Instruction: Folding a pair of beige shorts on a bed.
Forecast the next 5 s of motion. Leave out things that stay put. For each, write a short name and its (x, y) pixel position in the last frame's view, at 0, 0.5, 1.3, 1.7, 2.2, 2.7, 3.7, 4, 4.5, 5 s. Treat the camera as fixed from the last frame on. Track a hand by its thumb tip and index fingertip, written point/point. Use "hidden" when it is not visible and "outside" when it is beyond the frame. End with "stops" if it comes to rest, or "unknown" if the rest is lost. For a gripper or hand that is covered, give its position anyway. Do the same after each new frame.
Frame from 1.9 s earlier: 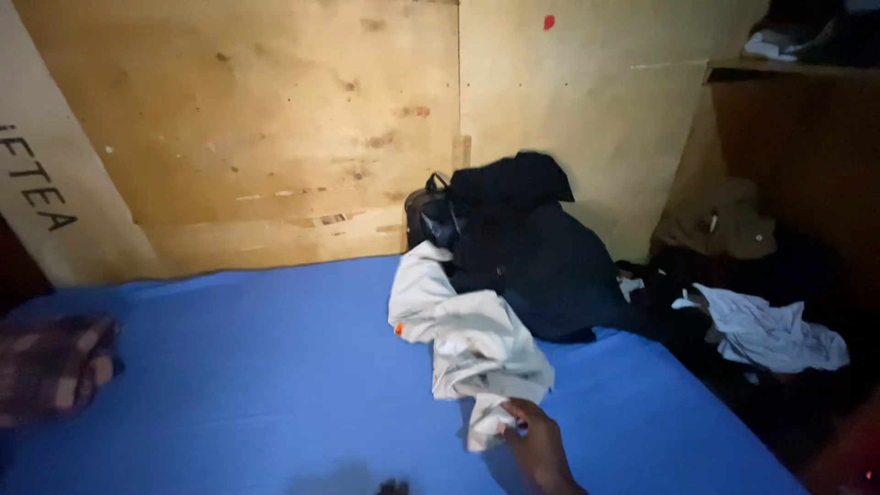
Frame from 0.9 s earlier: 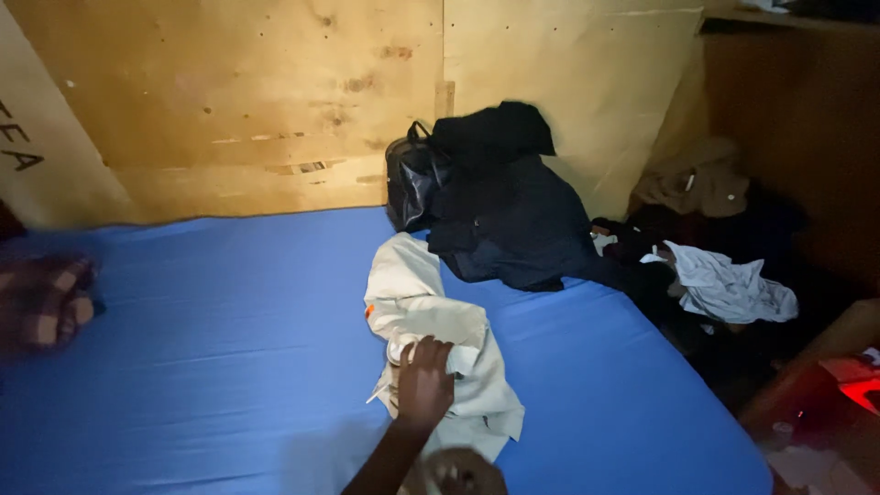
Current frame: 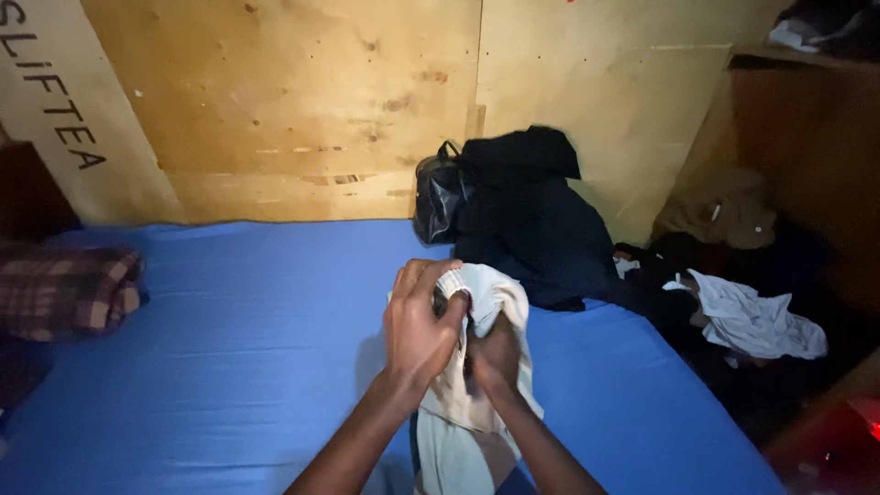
beige cargo shorts: (465, 378) (493, 382) (469, 427) (463, 470) (454, 492) (461, 484) (459, 479) (456, 468) (459, 465) (458, 459)
left hand: (456, 293)/(453, 265) (380, 286)/(378, 272) (355, 272)/(353, 265) (391, 347)/(382, 353) (446, 421)/(445, 411) (447, 421)/(446, 403) (451, 435)/(448, 432) (452, 467)/(454, 464) (445, 469)/(444, 471) (441, 440)/(442, 432)
right hand: (467, 320)/(484, 301) (546, 314)/(545, 306) (545, 231)/(541, 232) (509, 327)/(510, 320) (465, 445)/(460, 424) (509, 418)/(508, 406) (483, 405)/(482, 401) (468, 481)/(470, 475) outside/(456, 492) outside/(463, 493)

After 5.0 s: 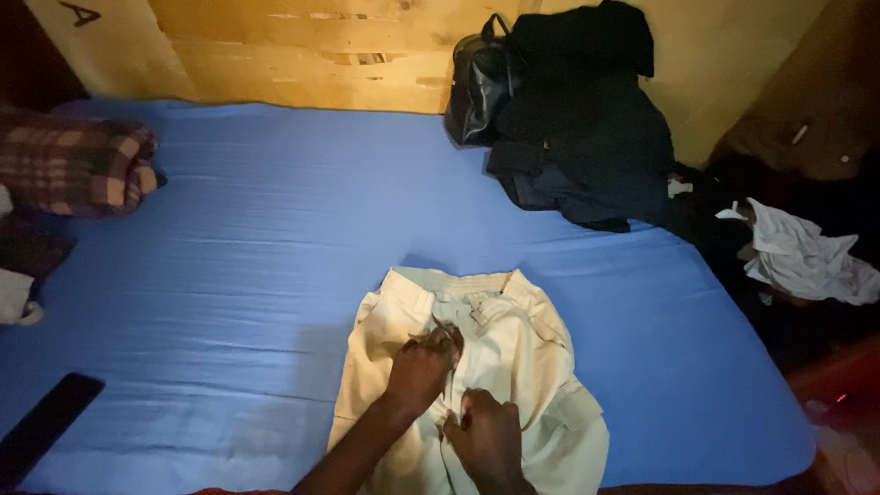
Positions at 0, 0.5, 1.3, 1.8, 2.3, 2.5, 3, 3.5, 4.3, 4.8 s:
left hand: (448, 363)/(450, 356) (451, 332)/(454, 326) (445, 316)/(450, 311) (466, 328)/(448, 287) (471, 342)/(458, 289) (461, 322)/(453, 309) (456, 309)/(459, 303) (461, 312)/(466, 304) (436, 322)/(437, 313) (389, 331)/(375, 309)
right hand: (447, 422)/(467, 418) (443, 447)/(463, 436) (466, 346)/(474, 345) (483, 321)/(482, 328) (492, 320)/(489, 322) (489, 319)/(490, 317) (481, 321)/(482, 315) (478, 318)/(486, 312) (513, 316)/(493, 301) (576, 309)/(582, 292)

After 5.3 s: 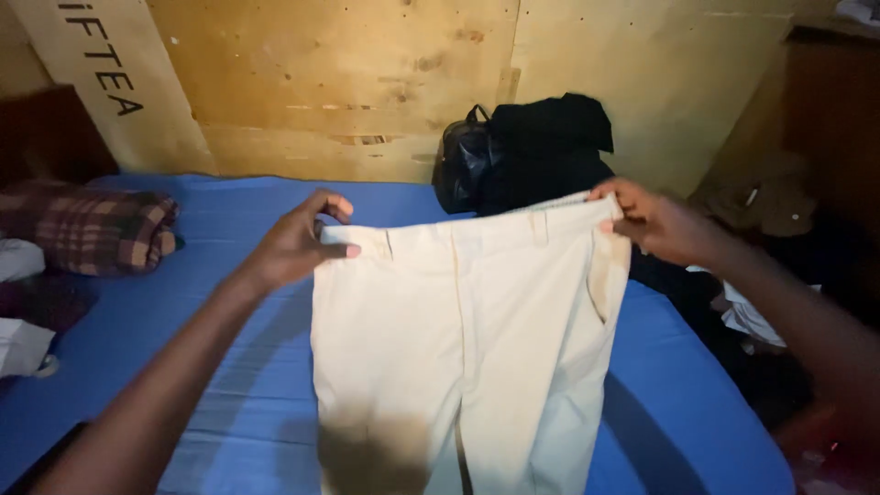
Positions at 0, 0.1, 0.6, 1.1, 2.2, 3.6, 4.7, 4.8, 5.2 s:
beige cargo shorts: (465, 360) (474, 356) (494, 281) (579, 228) (419, 377) (425, 380) (421, 374) (415, 369) (408, 362)
left hand: (356, 247)/(347, 219) (348, 237)/(348, 207) (362, 97)/(348, 91) (477, 95)/(459, 93) (260, 422)/(278, 409) (290, 343)/(274, 346) (301, 330)/(278, 323) (319, 334)/(297, 321) (341, 349)/(314, 331)
right hand: (603, 227)/(593, 210) (614, 207)/(597, 185) (675, 112)/(693, 73) (739, 59)/(744, 41) (344, 218)/(340, 213) (493, 327)/(498, 305) (479, 311)/(488, 293) (485, 307)/(484, 292) (484, 302)/(494, 289)

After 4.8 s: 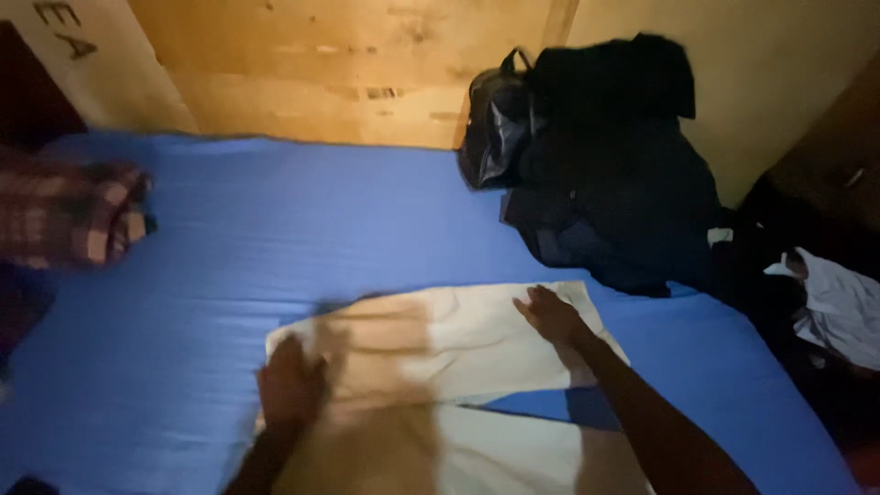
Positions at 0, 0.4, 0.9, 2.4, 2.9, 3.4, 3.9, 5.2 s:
beige cargo shorts: (437, 396) (429, 386) (438, 401) (459, 433) (464, 449) (472, 445) (471, 453) (445, 437)
left hand: (319, 356)/(293, 337) (347, 375)/(314, 351) (341, 375)/(310, 351) (523, 429)/(513, 408) (626, 437)/(621, 425) (612, 386)/(605, 355) outside/(243, 482) unknown
right hand: (522, 316)/(522, 296) (521, 310)/(534, 292) (617, 347)/(608, 337) (667, 385)/(660, 393) outside outside outside outside

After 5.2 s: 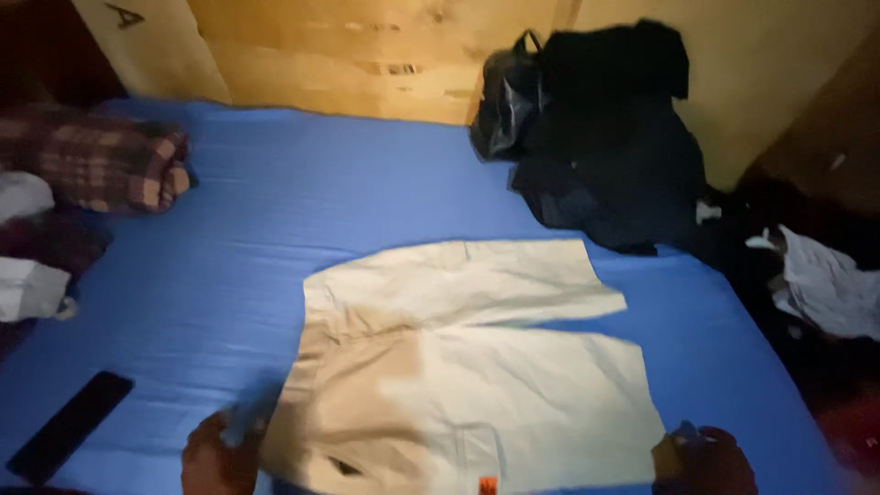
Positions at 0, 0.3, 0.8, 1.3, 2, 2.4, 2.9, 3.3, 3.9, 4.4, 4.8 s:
beige cargo shorts: (454, 360) (457, 335) (457, 335) (468, 336) (453, 341) (454, 335) (456, 340) (458, 350) (470, 346) (469, 348) (463, 344)
right hand: (634, 437)/(644, 434) (513, 385)/(526, 358) (437, 351)/(455, 320) (525, 330)/(529, 337) (607, 308)/(615, 311) (610, 295)/(614, 299) (553, 381)/(545, 375) (560, 368)/(552, 354) (532, 332)/(526, 328) (528, 314)/(529, 305) (528, 319)/(529, 310)

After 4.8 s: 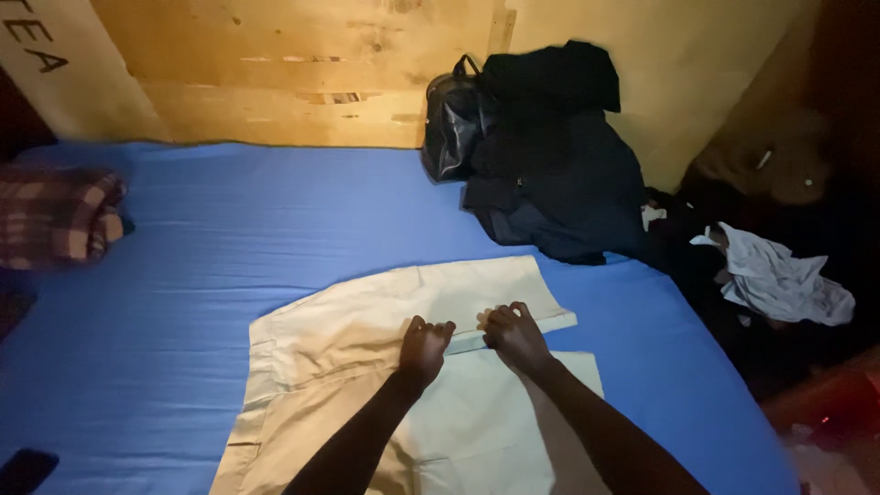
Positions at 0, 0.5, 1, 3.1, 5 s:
beige cargo shorts: (415, 371) (414, 380) (419, 384) (420, 387) (408, 396)
right hand: (486, 335)/(486, 326) (498, 331)/(497, 318) (508, 342)/(503, 331) outside/(630, 489) (603, 285)/(603, 280)

